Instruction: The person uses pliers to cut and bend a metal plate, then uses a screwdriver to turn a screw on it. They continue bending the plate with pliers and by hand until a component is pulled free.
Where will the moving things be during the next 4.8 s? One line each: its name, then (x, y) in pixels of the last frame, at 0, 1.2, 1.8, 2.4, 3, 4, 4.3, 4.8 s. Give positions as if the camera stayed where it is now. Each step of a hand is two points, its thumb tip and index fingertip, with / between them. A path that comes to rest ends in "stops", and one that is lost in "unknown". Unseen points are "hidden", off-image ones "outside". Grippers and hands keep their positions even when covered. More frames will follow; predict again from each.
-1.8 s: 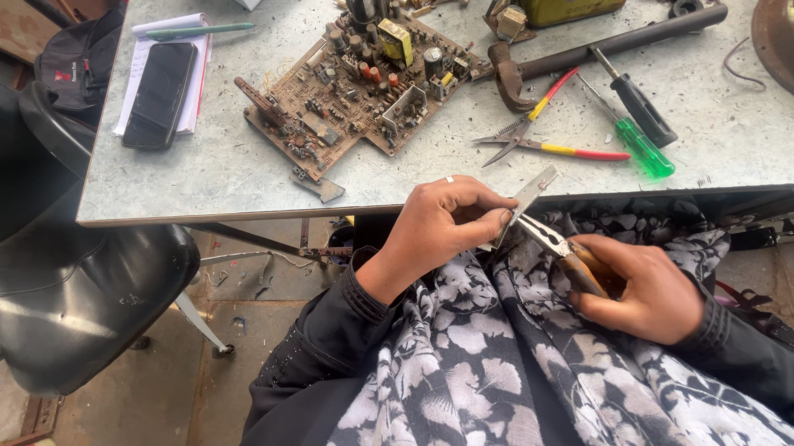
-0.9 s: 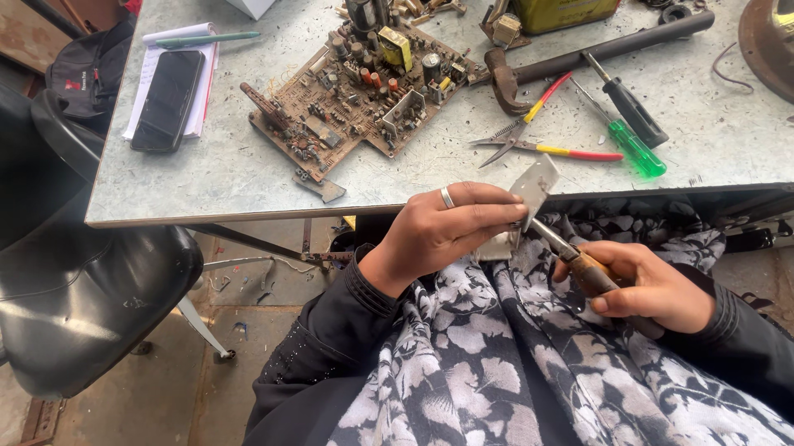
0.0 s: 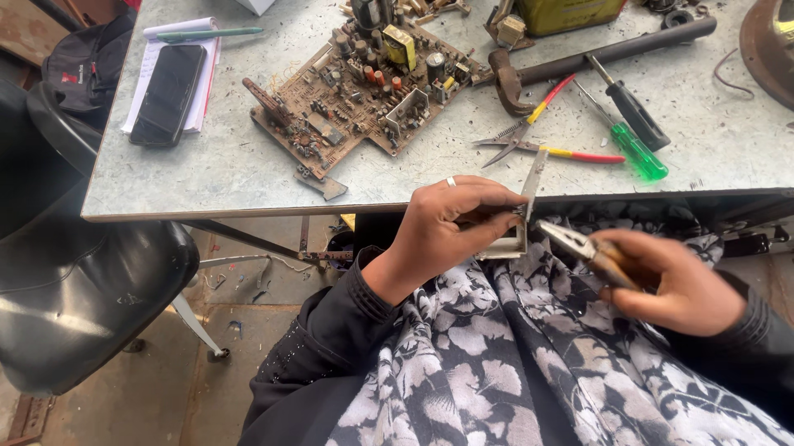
bent silver metal plate: (526, 211) (533, 203) (541, 205) (541, 216) (556, 232) (567, 238) (552, 220) (551, 210)
pliers with worn orange handles: (600, 258) (594, 271) (596, 282) (612, 280) (627, 284) (623, 256) (608, 272) (612, 284)
left hand: (510, 219)/(522, 197) (519, 225)/(526, 205) (521, 243)/(534, 213) (523, 241)/(530, 214) (551, 266)/(551, 234) (544, 232)/(561, 222) (531, 228)/(544, 205) (531, 231)/(545, 204)
right hand: (610, 285)/(585, 237) (612, 296)/(566, 267) (633, 288)/(561, 286) (653, 292)/(573, 301) (624, 320)/(594, 282) (608, 277)/(612, 230) (636, 289)/(597, 252) (612, 308)/(575, 268)

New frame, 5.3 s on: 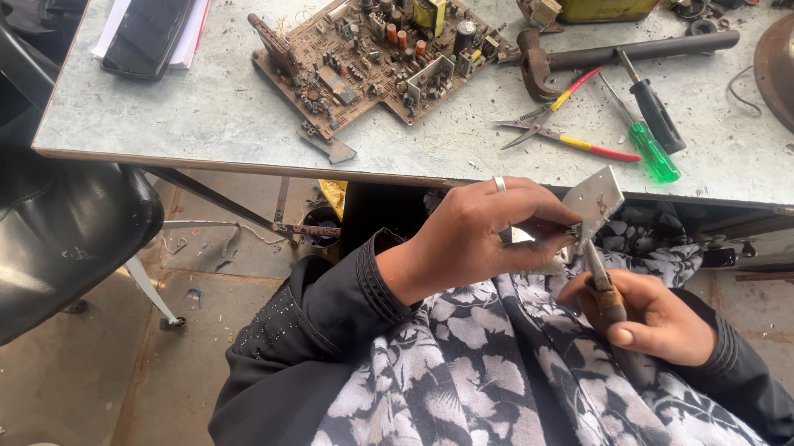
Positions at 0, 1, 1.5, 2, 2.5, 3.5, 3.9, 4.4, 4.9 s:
bent silver metal plate: (587, 213) (620, 259) (605, 242) (604, 273) (590, 267) (575, 271) (573, 272) (578, 270) (562, 253)
pliers with worn orange handles: (609, 301) (635, 327) (654, 327) (628, 337) (601, 347) (607, 310) (607, 311) (599, 319) (610, 295)
left hand: (556, 248)/(572, 219) (588, 278)/(611, 223) (577, 260)/(621, 258) (584, 284)/(603, 257) (572, 279)/(586, 260) (559, 277)/(577, 253) (558, 279)/(575, 255) (562, 284)/(582, 259) (524, 223)/(533, 199)
right hand: (622, 330)/(571, 293) (634, 353)/(585, 314) (674, 345)/(596, 304) (624, 348)/(590, 311) (611, 325)/(584, 292) (598, 336)/(597, 267) (606, 338)/(600, 271) (603, 351)/(585, 289) (594, 318)/(601, 264)

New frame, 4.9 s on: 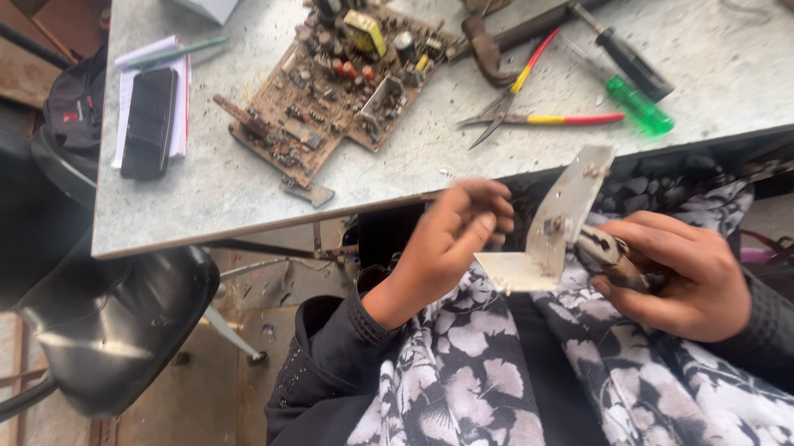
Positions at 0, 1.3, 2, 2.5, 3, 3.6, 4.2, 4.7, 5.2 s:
bent silver metal plate: (556, 227) (528, 185) (563, 201) (562, 200) (561, 195) (555, 196) (552, 187) (575, 209) (609, 242)
pliers with worn orange handles: (617, 260) (534, 229) (552, 248) (552, 245) (552, 245) (538, 241) (525, 236) (524, 248) (543, 264)
green-handled screwdriver: (627, 97) (627, 97) (627, 97) (627, 97) (627, 97) (627, 97) (636, 84) (759, 40) outside
left hand: (490, 216)/(498, 187) (530, 227)/(546, 253) (565, 263)/(587, 247) (560, 256)/(578, 283) (566, 253)/(601, 283) (556, 250)/(553, 284) (551, 242)/(537, 273) (556, 255)/(563, 250) (575, 282)/(560, 277)
right hand: (605, 287)/(599, 229) (593, 202)/(585, 138) (608, 214)/(607, 195) (601, 223)/(608, 210) (605, 221)/(605, 214) (598, 219)/(605, 200) (629, 130)/(660, 103) (751, 6)/(723, 25) outside

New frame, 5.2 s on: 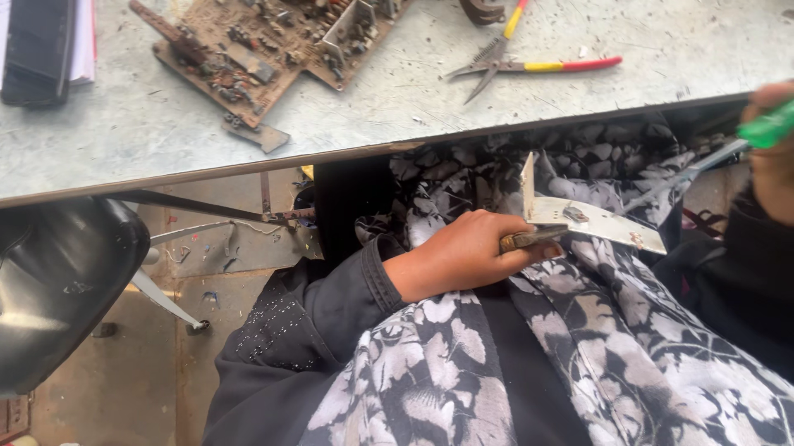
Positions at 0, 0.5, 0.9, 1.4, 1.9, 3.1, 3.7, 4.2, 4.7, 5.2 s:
bent silver metal plate: (583, 219) (585, 227) (593, 239) (596, 242) (598, 242) (596, 243) (601, 253) stops
pliers with worn orange handles: (516, 240) (517, 245) (520, 252) (523, 256) (524, 256) (522, 256) (524, 261) stops
green-handled screwdriver: (760, 131) (710, 129) (685, 121) (701, 135) (704, 130) (695, 134) (693, 148) (697, 146) (694, 143) (690, 142)
left hand: (548, 258)/(531, 254) (553, 262)/(537, 256) (547, 271)/(526, 265) (544, 274)/(528, 267) (547, 274)/(530, 267) (543, 272)/(524, 266) (543, 276)/(526, 263) stops
right hand: (790, 88)/(762, 100) (787, 83)/(753, 84) (753, 68)/(715, 60) (755, 81)/(732, 79) (767, 77)/(741, 51) (767, 80)/(719, 83) (757, 96)/(733, 72) (758, 87)/(749, 50) (754, 79)/(739, 55) (743, 83)/(729, 75)

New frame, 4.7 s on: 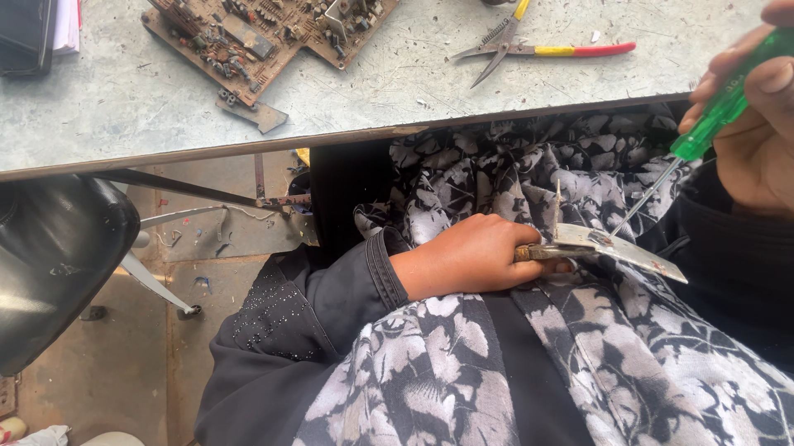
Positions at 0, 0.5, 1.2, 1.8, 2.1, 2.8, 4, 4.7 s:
bent silver metal plate: (605, 244) (605, 243) (598, 201) (520, 124) (512, 87) outside outside outside
pliers with worn orange handles: (527, 253) (527, 253) (520, 224) (467, 170) (467, 137) outside (490, 8) outside
green-handled screwdriver: (706, 130) (702, 129) (669, 41) outside outside outside outside outside
left hand: (549, 268)/(529, 258) (550, 269)/(529, 257) (554, 245)/(523, 242) (511, 180)/(490, 198) (509, 139)/(481, 177) (550, 15)/(489, 80) (525, 14)/(480, 32) outside/(492, 13)
right hand: (771, 61)/(756, 36) (759, 65)/(745, 57) outside outside outside outside outside outside

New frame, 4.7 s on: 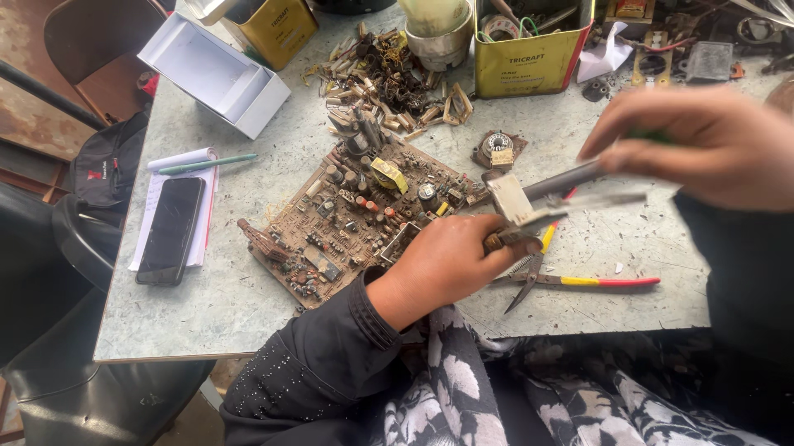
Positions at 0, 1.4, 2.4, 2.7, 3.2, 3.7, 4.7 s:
bent silver metal plate: (556, 207) (578, 170) (515, 172) (509, 173) (498, 174) (503, 173) (514, 170)
pliers with worn orange handles: (501, 238) (509, 258) stops
green-handled screwdriver: (650, 135) (628, 132) (565, 164) (561, 168) (551, 172) (552, 172) (561, 167)
left hand: (533, 248)/(509, 240) (534, 259)/(522, 231) (497, 179)/(511, 181) (491, 175)/(512, 174) (477, 172)/(500, 174) (484, 172)/(507, 179) (502, 190)/(502, 184)
right hand: (637, 140)/(614, 137) (586, 172)/(583, 172) (524, 177)/(523, 171) (520, 181)/(522, 169) (516, 200)/(505, 165) (523, 185)/(518, 164) (535, 181)/(520, 167)

